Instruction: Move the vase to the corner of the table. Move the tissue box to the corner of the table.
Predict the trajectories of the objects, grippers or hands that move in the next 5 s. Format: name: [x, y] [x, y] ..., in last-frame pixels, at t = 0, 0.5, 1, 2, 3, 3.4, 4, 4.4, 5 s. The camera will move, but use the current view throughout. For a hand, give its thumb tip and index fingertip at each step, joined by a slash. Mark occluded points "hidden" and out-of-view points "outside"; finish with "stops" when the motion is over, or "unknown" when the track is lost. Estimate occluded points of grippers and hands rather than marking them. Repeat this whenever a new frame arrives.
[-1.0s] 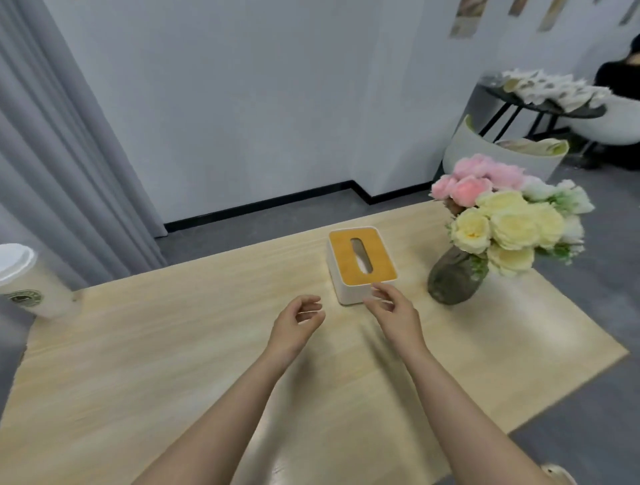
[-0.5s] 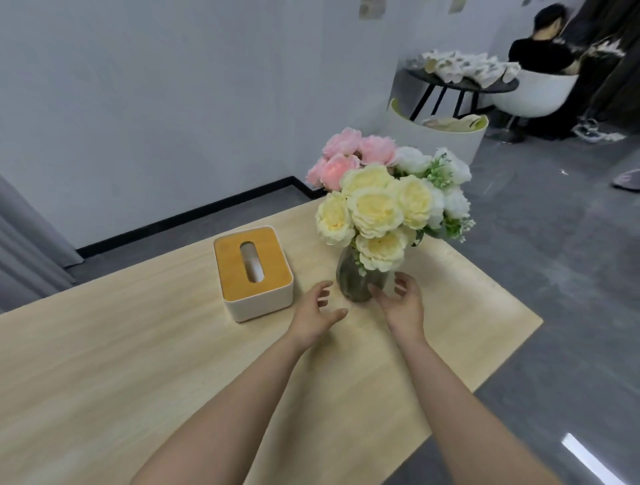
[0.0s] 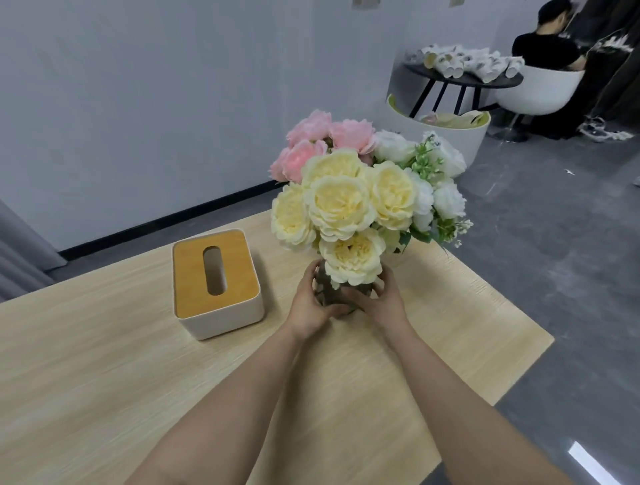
glass vase with flowers: [346, 285] [311, 233] [32, 224] outside outside outside stops
white tissue box with wooden lid: [216, 280] [216, 280] [216, 280] [216, 280] [216, 280] [216, 280] [223, 279] [228, 284] [96, 319]
left hand: [350, 309]/[322, 265] [319, 264]/[292, 212] [19, 254]/outside outside outside outside [163, 286]/[142, 269] [188, 290]/[175, 273] outside
right hand: [340, 289]/[368, 260] [313, 242]/[340, 211] [4, 225]/[64, 185] outside outside outside [209, 266]/[236, 242] [230, 271]/[246, 250] [84, 311]/[101, 282]

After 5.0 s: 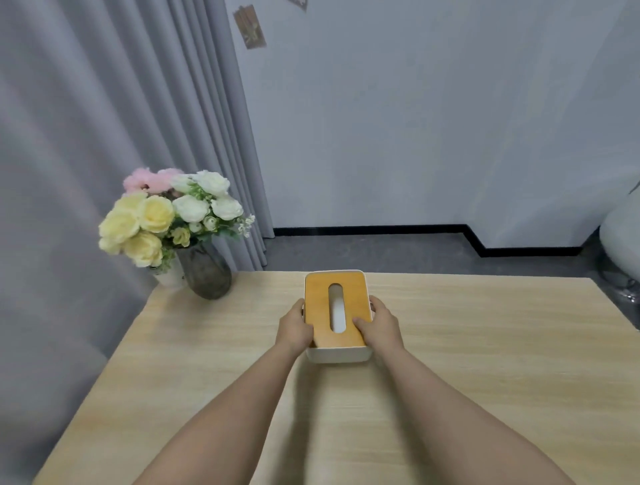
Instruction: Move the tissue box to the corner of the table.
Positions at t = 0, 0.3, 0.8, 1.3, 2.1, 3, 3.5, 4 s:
white tissue box with wooden lid: [337, 314] [262, 323] [194, 334] [193, 338] [196, 338] [192, 335] [194, 334] [196, 329]
left hand: [307, 324]/[309, 305] [211, 339]/[216, 315] [125, 348]/[132, 322] [122, 348]/[127, 323] [142, 355]/[141, 324] [129, 353]/[140, 329] [126, 344]/[122, 318] [130, 338]/[130, 313]
right hand: [356, 316]/[365, 298] [262, 326]/[274, 306] [172, 338]/[183, 317] [165, 343]/[183, 317] [167, 317]/[186, 297] [157, 334]/[188, 315] [161, 343]/[192, 314] [164, 338]/[197, 311]

